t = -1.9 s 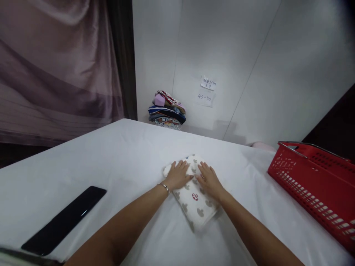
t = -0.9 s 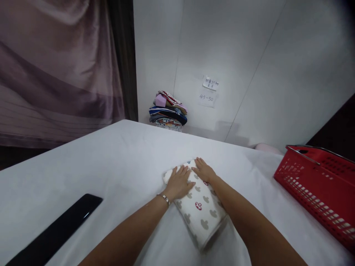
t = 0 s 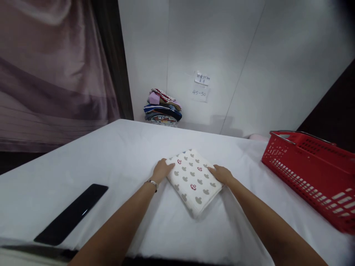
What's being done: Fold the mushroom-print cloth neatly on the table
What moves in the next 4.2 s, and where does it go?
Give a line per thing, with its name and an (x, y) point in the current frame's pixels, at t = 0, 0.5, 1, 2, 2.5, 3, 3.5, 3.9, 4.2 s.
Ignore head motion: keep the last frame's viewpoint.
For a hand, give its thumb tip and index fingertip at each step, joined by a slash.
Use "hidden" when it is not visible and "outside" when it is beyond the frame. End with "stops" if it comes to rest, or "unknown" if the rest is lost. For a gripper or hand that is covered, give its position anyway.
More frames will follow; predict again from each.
white mushroom-print cloth: (193, 180) (185, 173) stops
left hand: (173, 163)/(167, 160) (174, 155)/(170, 150) (170, 196)/(173, 187) (174, 195)/(177, 189) (175, 193)/(177, 189) (172, 192)/(175, 189) (171, 195)/(175, 195) (174, 194)/(175, 195) (175, 194)/(176, 196)
right hand: (209, 167)/(212, 169) (203, 178)/(207, 175) (196, 184)/(193, 177) (197, 197)/(191, 192) (198, 191)/(192, 188) (198, 191)/(192, 189) (197, 191)/(191, 190) (197, 192)/(191, 190) (196, 196)/(190, 191)

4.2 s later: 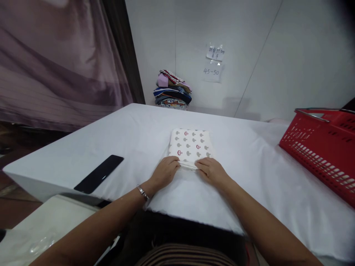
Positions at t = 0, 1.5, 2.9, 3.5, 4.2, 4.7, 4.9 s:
left hand: (179, 166)/(180, 168) (189, 168)/(193, 157) (194, 172)/(198, 160) (193, 170)/(198, 158) (194, 173)/(198, 160) stops
right hand: (199, 169)/(194, 165) (213, 168)/(202, 160) (195, 138)/(198, 134) (171, 138)/(175, 132) (192, 135)/(197, 131) (197, 155)/(199, 146) (197, 153)/(199, 145)

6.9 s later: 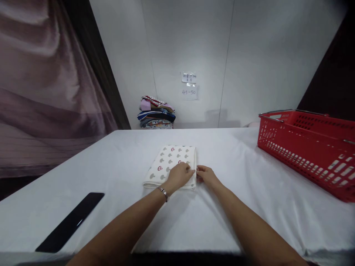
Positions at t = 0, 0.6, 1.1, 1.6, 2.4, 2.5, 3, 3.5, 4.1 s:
left hand: (193, 171)/(190, 172) (192, 169)/(189, 169) (192, 168)/(191, 171) (194, 166)/(192, 170) (196, 153)/(191, 152) (195, 153)/(190, 151) (195, 153)/(193, 150) (194, 149)/(193, 149) (194, 151)/(195, 148)

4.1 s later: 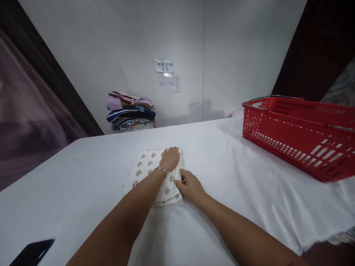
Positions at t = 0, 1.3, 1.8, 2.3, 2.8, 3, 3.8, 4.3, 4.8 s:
white mushroom-print cloth: (153, 172) (155, 175) (153, 181) (153, 183) (148, 186) (140, 186) (143, 189) (145, 188) (141, 189)
left hand: (178, 153)/(179, 149) (166, 181)/(168, 171) (129, 188)/(129, 182) (131, 196)/(126, 182) (128, 196)/(128, 181) (157, 211)/(157, 188) (164, 225)/(163, 195) stops
right hand: (177, 181)/(178, 176) (172, 196)/(171, 202) (173, 191)/(173, 200) unknown

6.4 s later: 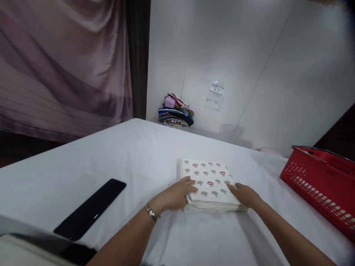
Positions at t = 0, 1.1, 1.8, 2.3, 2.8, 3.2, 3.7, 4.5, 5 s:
white mushroom-print cloth: (209, 183) (215, 185) (216, 186) (214, 185) (213, 184) (212, 184) stops
left hand: (181, 200)/(199, 192) (185, 196)/(181, 200) (186, 203)/(183, 210) (186, 174)/(182, 179) (187, 168)/(186, 172) (185, 162)/(184, 167) (182, 160)/(180, 160) (194, 195)/(197, 185) (197, 199)/(200, 192)

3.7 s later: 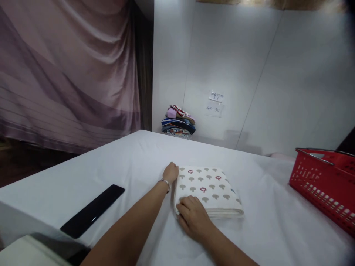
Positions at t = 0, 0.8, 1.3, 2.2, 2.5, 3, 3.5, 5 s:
left hand: (179, 167)/(177, 166) (186, 200)/(191, 191) (189, 204)/(193, 198) (194, 212)/(198, 203) (193, 212)/(198, 203) (194, 213)/(198, 203) (194, 212)/(199, 202) (206, 203)/(209, 193)
right hand: (180, 215)/(178, 214) (216, 196)/(211, 196) (239, 193)/(235, 194) (238, 209)/(236, 196) (239, 207)/(236, 196) (243, 209)/(238, 202) (242, 209)/(236, 199) (226, 193)/(221, 187)

